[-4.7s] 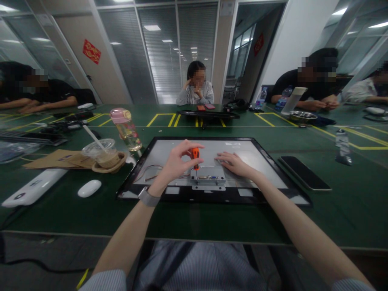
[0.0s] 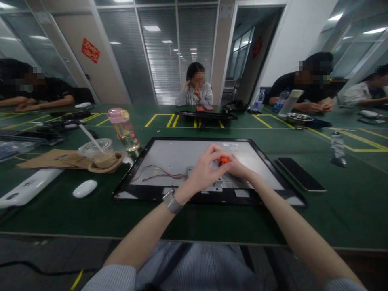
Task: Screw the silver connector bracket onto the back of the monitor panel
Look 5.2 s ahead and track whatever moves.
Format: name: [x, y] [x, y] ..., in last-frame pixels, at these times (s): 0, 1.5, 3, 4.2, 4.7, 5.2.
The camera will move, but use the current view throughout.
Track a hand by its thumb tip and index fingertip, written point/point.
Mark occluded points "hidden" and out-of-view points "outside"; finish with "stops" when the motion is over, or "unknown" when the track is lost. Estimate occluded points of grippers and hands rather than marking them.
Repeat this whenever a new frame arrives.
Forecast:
orange and black screwdriver: [223, 162] [211, 164] stops
left hand: [229, 163]/[233, 163] [213, 151]/[217, 149] [210, 148]/[217, 148] [211, 151]/[219, 147] stops

